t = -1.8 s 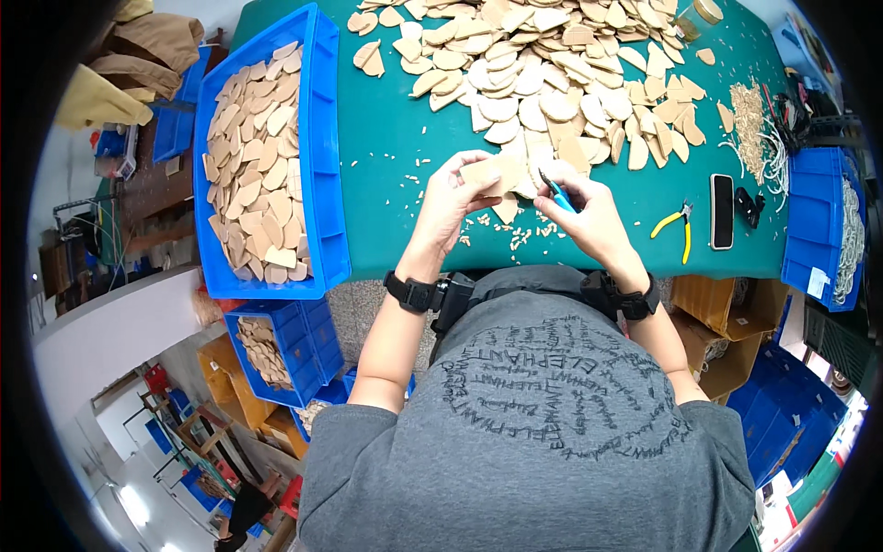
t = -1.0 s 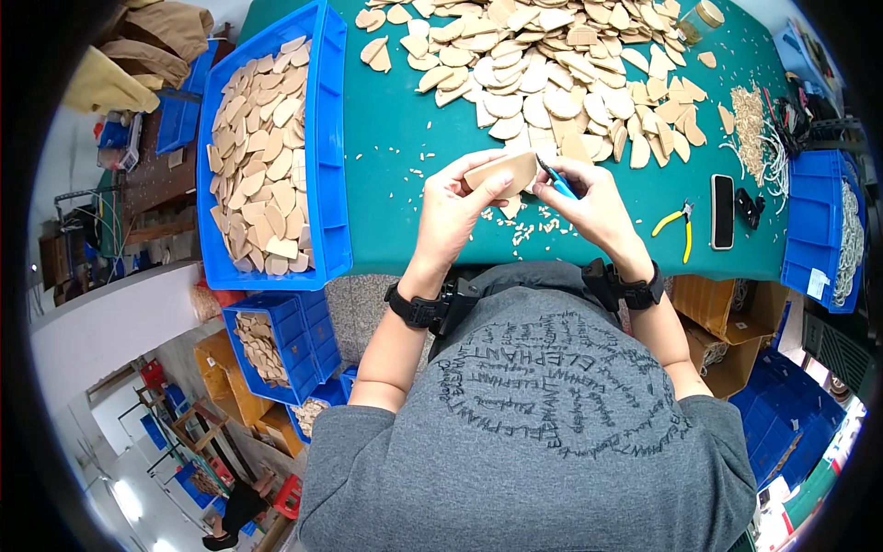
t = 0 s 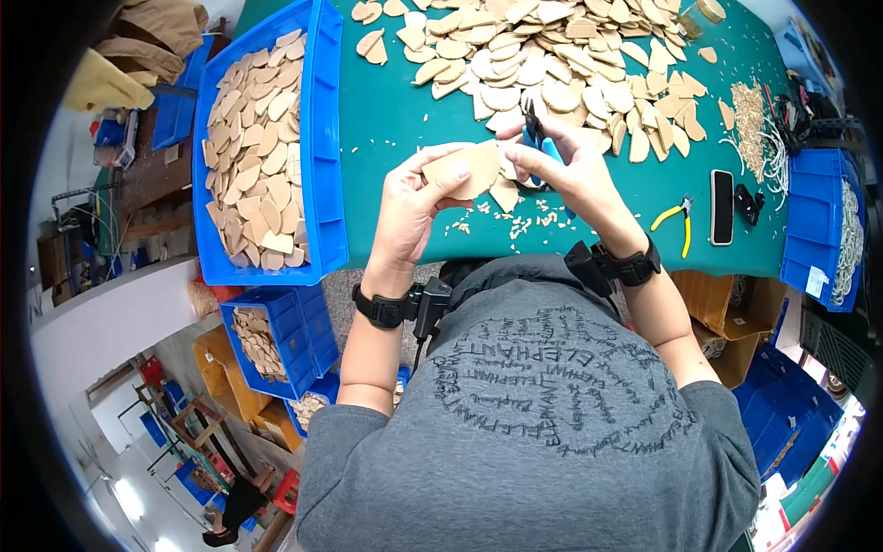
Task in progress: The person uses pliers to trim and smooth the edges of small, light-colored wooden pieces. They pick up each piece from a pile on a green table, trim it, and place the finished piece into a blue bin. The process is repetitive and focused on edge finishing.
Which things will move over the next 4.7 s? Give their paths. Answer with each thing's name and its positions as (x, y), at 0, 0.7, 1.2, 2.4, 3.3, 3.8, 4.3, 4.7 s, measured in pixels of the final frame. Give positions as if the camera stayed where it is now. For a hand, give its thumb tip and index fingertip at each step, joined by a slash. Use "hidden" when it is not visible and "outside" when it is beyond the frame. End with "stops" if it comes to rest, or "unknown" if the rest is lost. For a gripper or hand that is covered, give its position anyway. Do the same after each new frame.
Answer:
blue-handled cutting pliers: (539, 138) (608, 173) (580, 195) (549, 185) (611, 181) (560, 189) stops
half-round wooden piece: hidden (513, 157) (513, 157) hidden (508, 156) (496, 179) (505, 178) (506, 177)
left hand: (462, 169)/(466, 146) (359, 138)/(323, 128) (493, 181)/(486, 173) (517, 182)/(516, 175) (510, 170)/(497, 169) (502, 154)/(499, 135) (531, 181)/(523, 155) (531, 177)/(525, 155)
right hand: (512, 154)/(506, 141) (597, 175)/(596, 163) (570, 201)/(569, 184) (538, 193)/(535, 176) (590, 182)/(593, 181) (541, 201)/(543, 189) (542, 199)/(539, 184) (541, 192)/(542, 179)

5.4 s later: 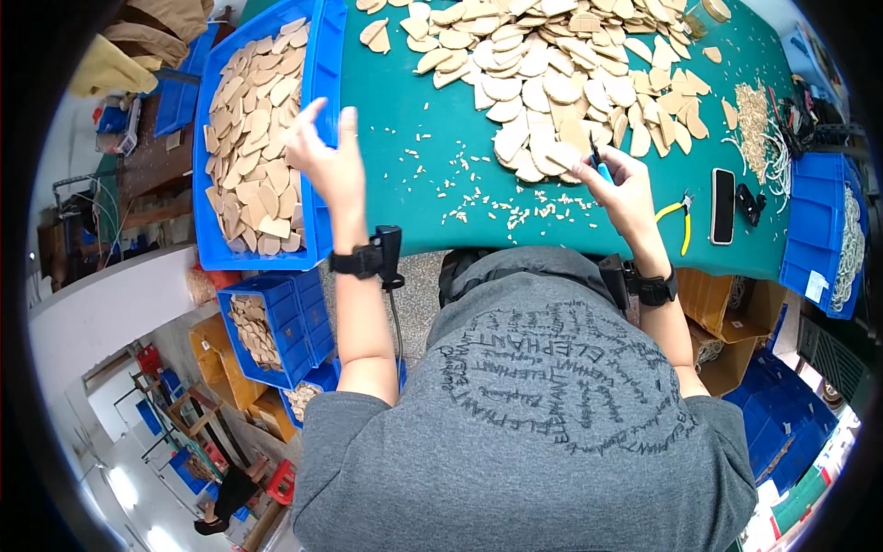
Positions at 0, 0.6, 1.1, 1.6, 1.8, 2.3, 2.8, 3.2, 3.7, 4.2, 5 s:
blue-handled cutting pliers: (600, 164) (578, 174) (562, 170) (562, 172) (559, 173) (569, 164) (597, 163) (585, 174) (553, 172) (556, 163) (558, 164)
half-round wooden piece: (510, 141) (504, 151) (503, 166) (506, 170) (502, 170) (487, 178) hidden hidden hidden hidden hidden
left hand: (347, 109)/(322, 104) (487, 130)/(502, 136) (524, 178)/(516, 145) (524, 182)/(517, 148) (519, 182)/(512, 150) (482, 177)/(499, 148) (449, 124)/(429, 125) (489, 137)/(491, 140) (505, 156)/(499, 126) (513, 163)/(513, 133) (514, 166)/(514, 137)
right hand: (574, 168)/(578, 168) (556, 182)/(562, 174) (540, 182)/(542, 171) (545, 184)/(545, 165) (542, 180)/(544, 167) (543, 172)/(544, 165) (574, 171)/(576, 164) (562, 180)/(564, 170) (532, 187)/(533, 170) (535, 174)/(539, 168) (537, 176)/(539, 170)

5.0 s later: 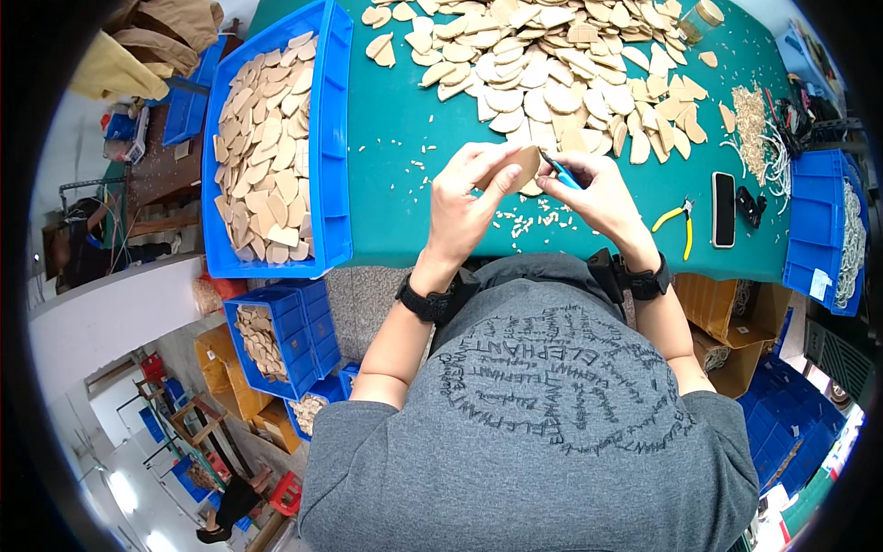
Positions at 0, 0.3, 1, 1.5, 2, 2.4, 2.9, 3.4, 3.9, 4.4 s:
blue-handled cutting pliers: (560, 171) (559, 173) (621, 173) (620, 187) (616, 181) (626, 181) (625, 174) (619, 169) (650, 181) (610, 185)
half-round wooden piece: hidden hidden (517, 160) (532, 144) (569, 149) (599, 175) (615, 169) (538, 163) hidden hidden
half-round wooden piece: hidden hidden (581, 186) (581, 186) (581, 186) (581, 186) (581, 186) (581, 186) (580, 193) (554, 157)
left hand: (518, 172)/(518, 145) (517, 175)/(517, 148) (399, 112)/(382, 105) (530, 151)/(517, 132) (530, 137)/(561, 113) (599, 168)/(583, 156) (612, 163)/(595, 150) (538, 154)/(526, 143) (578, 195)/(589, 182) (569, 163)/(561, 159)
right hand: (541, 182)/(543, 177) (540, 185)/(542, 178) (600, 178)/(602, 179) (603, 188)/(605, 188) (600, 190)/(599, 186) (612, 191)/(605, 183) (615, 185)/(609, 171) (603, 173)/(603, 171) (631, 181)/(632, 180) (591, 188)/(592, 185)

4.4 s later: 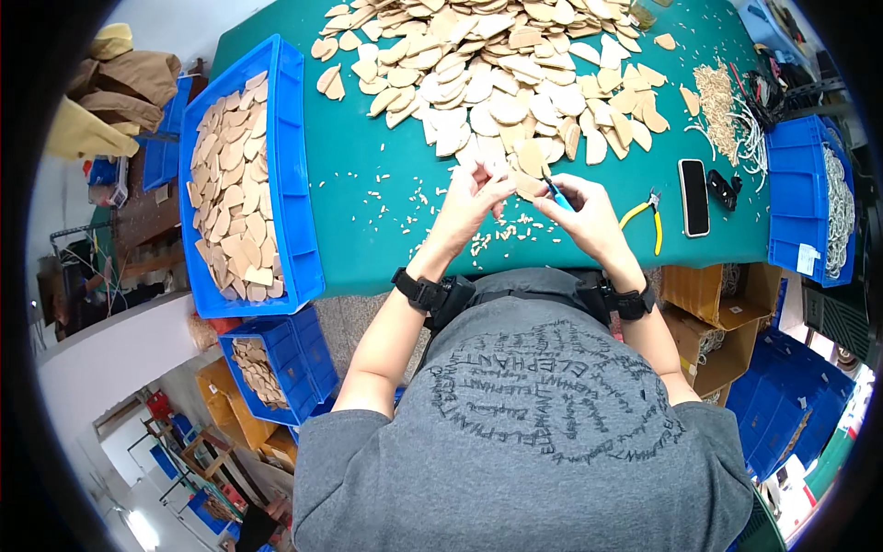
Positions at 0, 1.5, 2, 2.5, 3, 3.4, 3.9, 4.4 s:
blue-handled cutting pliers: (557, 195) (544, 174) (580, 190) (531, 187) (518, 185) (519, 178) (552, 180) (520, 201)
half-round wooden piece: (493, 177) (308, 183) hidden hidden hidden hidden hidden hidden
half-round wooden piece: (468, 181) (468, 181) (484, 162) (473, 182) (457, 187) (443, 189) (214, 149) hidden
left hand: (510, 180)/(504, 175) (309, 171)/(294, 162) (503, 169)/(485, 160) (481, 183)/(474, 160) (470, 185)/(463, 164) (454, 185)/(448, 163) (470, 187)/(444, 176) (455, 172)/(466, 175)
right hand: (537, 202)/(540, 197) (522, 185)/(524, 183) (558, 195)/(561, 196) (512, 195)/(512, 190) (500, 196)/(501, 190) (499, 189)/(502, 183) (530, 187)/(534, 187) (502, 209)/(505, 204)

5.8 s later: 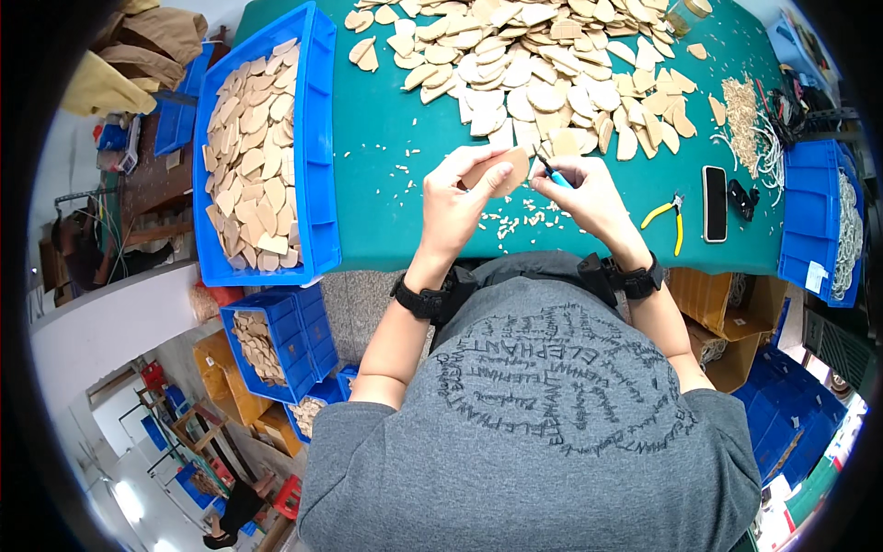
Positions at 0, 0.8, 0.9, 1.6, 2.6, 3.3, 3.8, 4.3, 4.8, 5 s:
blue-handled cutting pliers: (552, 171) (576, 178) (574, 176) (569, 185) (490, 185) (560, 186) (579, 168) (562, 159) (550, 159) (532, 160)
half-round wooden piece: (487, 121) (487, 121) (487, 121) (487, 121) hidden (482, 96) (478, 100) (523, 126) (505, 136) (474, 138)
half-round wooden piece: hidden (505, 127) (504, 126) (489, 156) (430, 186) hidden hidden hidden hidden hidden
left hand: (503, 168)/(499, 149) (493, 127)/(479, 121) (495, 127)/(482, 121) (491, 157)/(492, 139) (437, 188)/(441, 162) (494, 118)/(483, 93) (484, 121)/(477, 109) (530, 146)/(511, 129) (522, 148)/(503, 133) (503, 149)/(484, 135)
right hand: (536, 183)/(537, 181) (558, 182)/(559, 183) (555, 181)/(556, 182) (550, 191)/(552, 187) (470, 192)/(473, 189) (538, 186)/(541, 184) (559, 170)/(560, 169) (543, 166)/(541, 161) (534, 166)/(533, 151) (520, 167)/(517, 154)

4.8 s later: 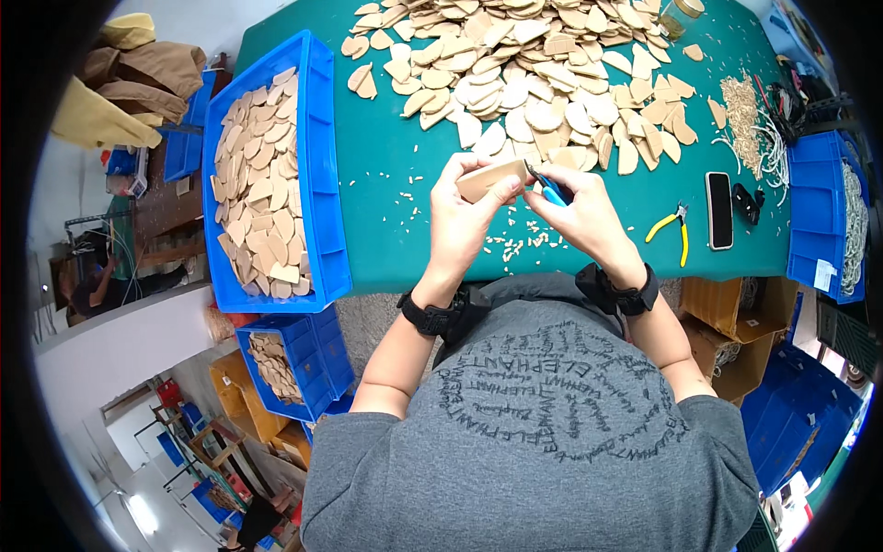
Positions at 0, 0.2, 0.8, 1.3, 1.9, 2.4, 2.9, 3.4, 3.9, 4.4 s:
blue-handled cutting pliers: (546, 186) (529, 187) (540, 189) (558, 210) (508, 181) (504, 178) (532, 186) (540, 194) (509, 189) (508, 182)
half-round wooden piece: (490, 139) (490, 139) (490, 139) (497, 147) (454, 179) (451, 177) hidden hidden hidden hidden
half-round wooden piece: (469, 130) (469, 130) (469, 130) (469, 130) (469, 130) (469, 130) (469, 130) (462, 136) (446, 163) (449, 172)
left hand: (517, 179)/(498, 164) (498, 181)/(480, 166) (327, 146)/(298, 144) (511, 161)/(495, 135) (474, 202)/(454, 161) (464, 196)/(450, 159) (411, 135)/(379, 122) (460, 137)/(467, 138) (434, 163)/(429, 149) (443, 177)/(427, 158)
right hand: (530, 195)/(529, 179) (517, 196)/(514, 182) (515, 195)/(513, 191) (535, 212)/(542, 207) (489, 192)/(497, 184) (488, 189)/(494, 185) (507, 189)/(513, 189) (518, 196)/(523, 196) (486, 200)/(490, 193) (485, 191)/(492, 185)

